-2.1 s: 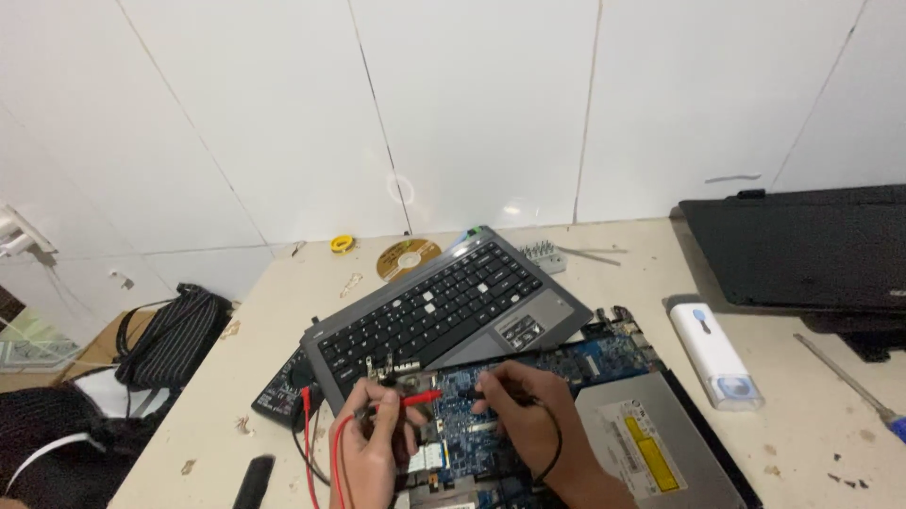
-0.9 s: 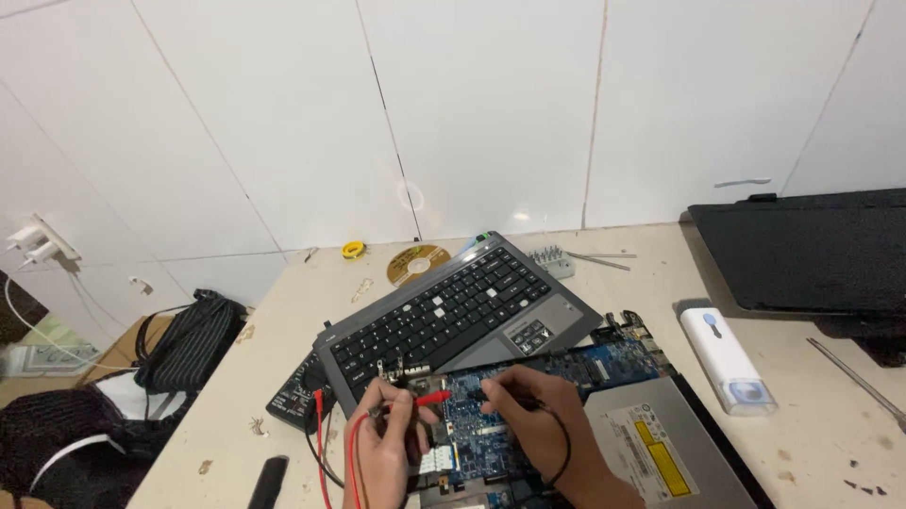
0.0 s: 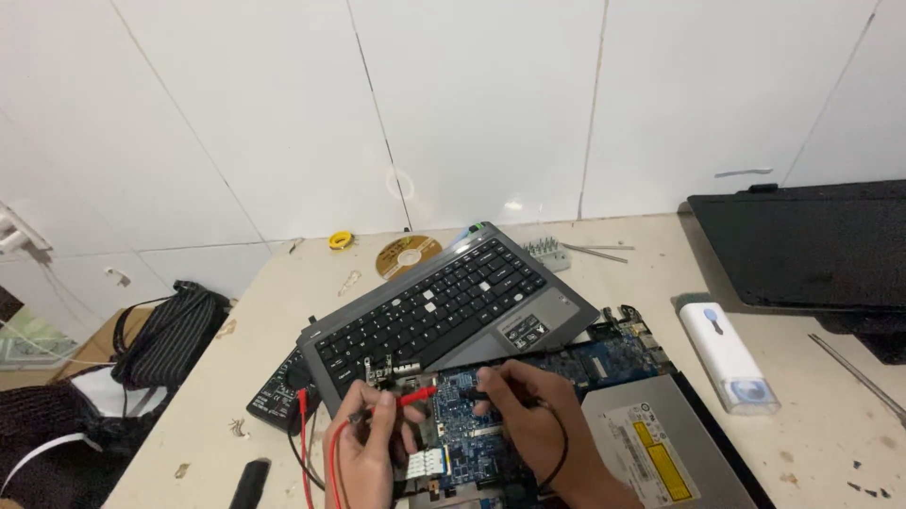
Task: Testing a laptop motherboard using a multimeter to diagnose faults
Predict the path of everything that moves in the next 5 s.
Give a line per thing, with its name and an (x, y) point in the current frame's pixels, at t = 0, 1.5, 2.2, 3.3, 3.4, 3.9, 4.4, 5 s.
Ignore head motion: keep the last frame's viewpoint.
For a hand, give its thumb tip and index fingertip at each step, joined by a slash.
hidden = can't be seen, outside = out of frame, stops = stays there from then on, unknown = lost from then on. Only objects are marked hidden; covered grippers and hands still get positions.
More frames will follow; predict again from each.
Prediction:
right hand: (481, 367)/(480, 405) (492, 347)/(480, 393) (489, 355)/(474, 396) stops

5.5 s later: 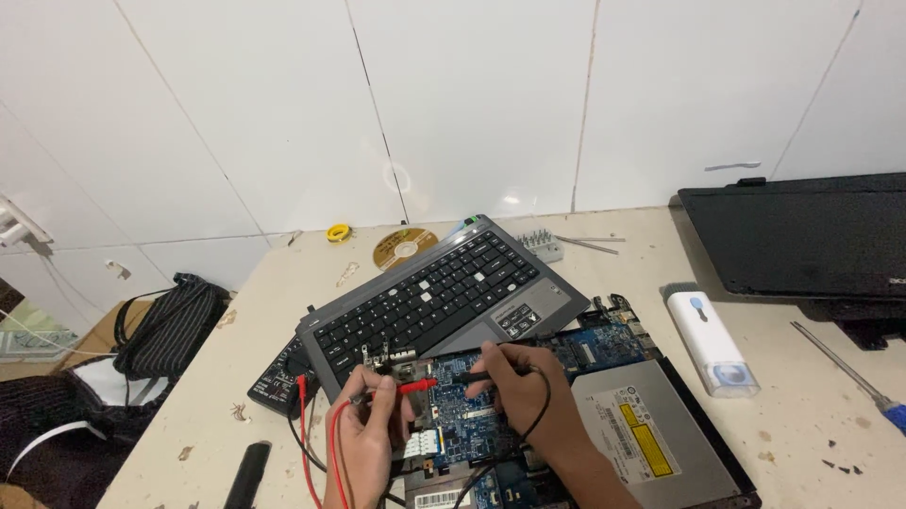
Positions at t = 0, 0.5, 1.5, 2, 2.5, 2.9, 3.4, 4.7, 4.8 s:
red multimeter probe: (405, 387) (409, 388) (411, 367) (397, 353) stops
black multimeter probe: (488, 375) (490, 378) (506, 374) (510, 387) (497, 374) stops
left hand: (389, 374)/(398, 403) (392, 374)/(394, 407) (401, 343)/(398, 371) (393, 327)/(381, 356) (389, 324)/(385, 360) (381, 324)/(375, 359) stops
right hand: (485, 344)/(469, 380) (483, 347)/(467, 381) (477, 347)/(487, 379) (477, 374)/(494, 381) (469, 350)/(481, 374) (462, 358)/(473, 375) (459, 361)/(477, 381) stops

